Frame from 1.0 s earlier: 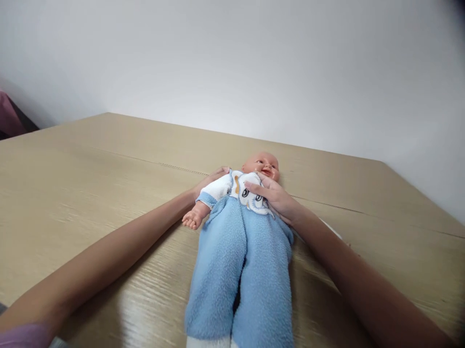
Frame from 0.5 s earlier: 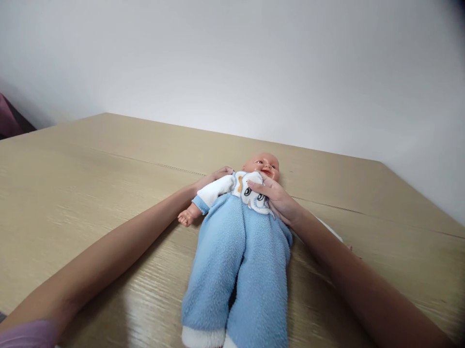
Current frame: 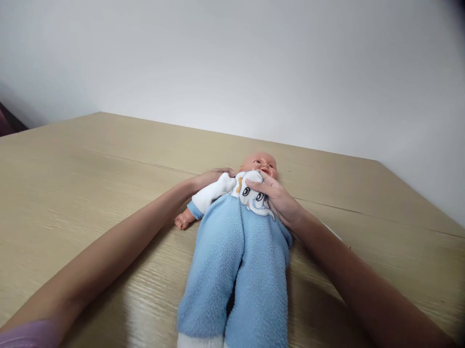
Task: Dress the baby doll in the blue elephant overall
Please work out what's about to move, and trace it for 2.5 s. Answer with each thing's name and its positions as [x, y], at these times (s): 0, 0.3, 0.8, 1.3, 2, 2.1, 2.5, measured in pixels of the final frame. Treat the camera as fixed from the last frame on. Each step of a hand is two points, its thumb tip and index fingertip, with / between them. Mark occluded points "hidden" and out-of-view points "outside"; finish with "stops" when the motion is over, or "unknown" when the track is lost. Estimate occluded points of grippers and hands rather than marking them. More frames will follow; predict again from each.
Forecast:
left hand: [236, 174]/[232, 177] [233, 168]/[228, 180] [223, 194]/[227, 183] [195, 210]/[203, 194] [246, 176]/[244, 166] [279, 206]/[276, 190] [296, 210]/[291, 204]
right hand: [242, 182]/[242, 176] [243, 181]/[244, 177] [248, 184]/[252, 181] [251, 183]/[254, 181] [297, 225]/[299, 213] [311, 245]/[314, 223] [331, 252]/[339, 231]

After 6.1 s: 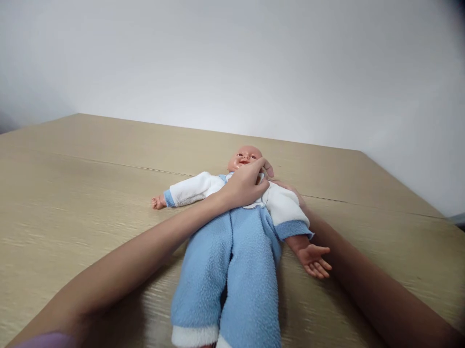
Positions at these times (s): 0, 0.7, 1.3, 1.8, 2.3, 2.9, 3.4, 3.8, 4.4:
left hand: [265, 179]/[271, 177] [266, 185]/[273, 184] [270, 185]/[269, 178] [209, 200]/[204, 204] [206, 199]/[203, 210] [208, 192]/[203, 195] [299, 206]/[297, 184] [288, 213]/[295, 195] [293, 194]/[287, 181]

